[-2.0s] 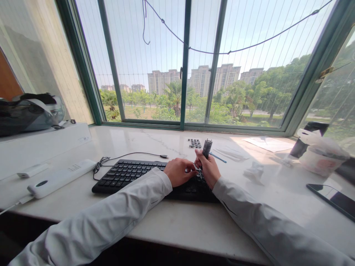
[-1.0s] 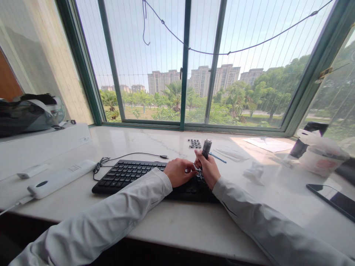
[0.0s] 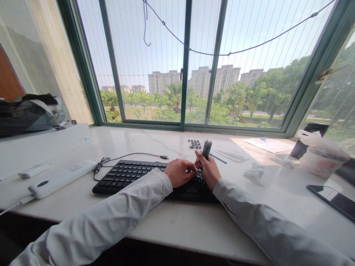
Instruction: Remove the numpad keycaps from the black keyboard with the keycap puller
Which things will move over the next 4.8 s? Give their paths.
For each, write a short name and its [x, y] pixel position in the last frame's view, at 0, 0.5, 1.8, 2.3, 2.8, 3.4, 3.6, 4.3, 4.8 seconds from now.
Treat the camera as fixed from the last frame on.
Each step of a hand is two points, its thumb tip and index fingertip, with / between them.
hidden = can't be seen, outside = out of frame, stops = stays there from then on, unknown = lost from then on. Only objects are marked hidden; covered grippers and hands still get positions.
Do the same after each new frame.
black keycap puller: [205, 154] [205, 154] [206, 154] [206, 154] [208, 154] [209, 154] [210, 155] [210, 157] [213, 158]
right hand: [196, 150]/[200, 162] [195, 150]/[200, 162] [195, 150]/[200, 162] [196, 151]/[201, 161] [199, 147]/[204, 158] [200, 151]/[206, 159] [199, 152]/[208, 161] [198, 157]/[207, 165] [199, 157]/[207, 166]

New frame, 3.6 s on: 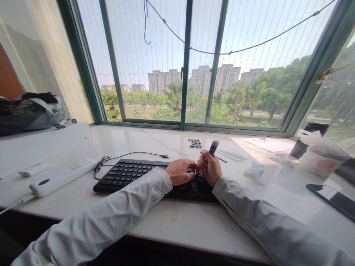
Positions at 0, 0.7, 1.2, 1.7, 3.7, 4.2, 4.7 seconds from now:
left hand: [194, 174]/[197, 173] [200, 175]/[198, 173] [201, 175]/[198, 173] [201, 175]/[200, 174] [199, 174]/[198, 174] [198, 174]/[196, 175] [197, 160]/[195, 160]

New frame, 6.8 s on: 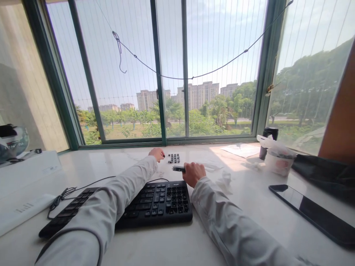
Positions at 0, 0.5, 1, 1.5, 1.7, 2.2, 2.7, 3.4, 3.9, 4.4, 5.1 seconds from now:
black keycap puller: [181, 169] [180, 170] [180, 170] [181, 171] [181, 171] [180, 172] [180, 171] [180, 170] [185, 157] [172, 167] [177, 168]
left hand: [164, 159]/[164, 157] [168, 158]/[169, 157] [169, 157]/[170, 155] [169, 156]/[170, 156] [166, 156]/[168, 156] [169, 157]/[169, 157] [170, 157]/[169, 158] [169, 157]/[168, 157] [164, 178]/[164, 178] [167, 191]/[169, 191] [168, 191]/[169, 190]
right hand: [185, 170]/[187, 170] [185, 171]/[186, 172] [184, 172]/[185, 172] [184, 173]/[185, 173] [184, 173]/[185, 173] [184, 173]/[185, 173] [185, 173]/[185, 173] [184, 171]/[185, 172] [177, 156]/[179, 164] [162, 163]/[166, 172] [166, 164]/[172, 171]

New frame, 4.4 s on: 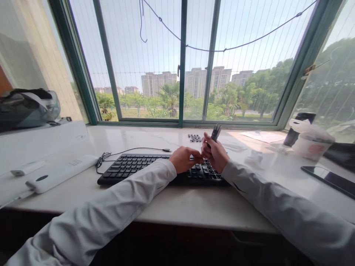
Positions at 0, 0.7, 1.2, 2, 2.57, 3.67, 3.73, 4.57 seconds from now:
black keycap puller: [214, 137] [215, 140] [217, 140] [214, 142] [213, 143] [222, 143] [219, 143] [204, 150]
black keycap: hidden hidden hidden hidden hidden [200, 157] [198, 155] [195, 146]
left hand: [203, 161]/[203, 162] [202, 162]/[201, 161] [201, 161]/[201, 162] [199, 163]/[199, 164] [203, 165]/[202, 166] [203, 156]/[201, 158] [200, 153]/[199, 154] [196, 145]/[195, 144]
right hand: [205, 132]/[205, 143] [205, 135]/[207, 144] [205, 136]/[209, 145] [202, 139]/[208, 149] [202, 139]/[208, 150] [208, 140]/[212, 153] [204, 143]/[209, 151] [201, 150]/[197, 145]

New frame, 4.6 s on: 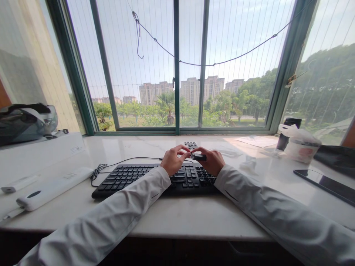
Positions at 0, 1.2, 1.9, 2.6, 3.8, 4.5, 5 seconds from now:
black keycap puller: [200, 157] [199, 158] [203, 151] [205, 155] [204, 157] [205, 150] [211, 144]
black keycap: [191, 154] [190, 153] [183, 154] [178, 145] [185, 144] hidden hidden
left hand: [191, 153]/[190, 152] [190, 157]/[190, 153] [184, 155]/[184, 153] [178, 147]/[178, 146] [185, 145]/[184, 143] [191, 146]/[190, 146] [196, 164]/[194, 168]
right hand: [196, 158]/[192, 152] [196, 159]/[192, 155] [202, 153]/[201, 150] [209, 158]/[209, 157] [209, 159]/[208, 157] [210, 152]/[209, 153] [202, 143]/[203, 151]

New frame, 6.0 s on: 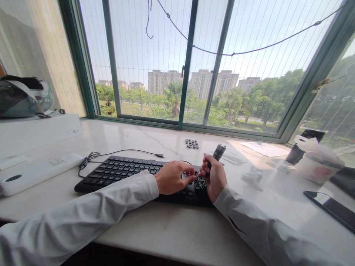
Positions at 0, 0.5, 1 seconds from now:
right hand: [204, 154]/[206, 162] [202, 155]/[204, 164] [197, 156]/[199, 167]

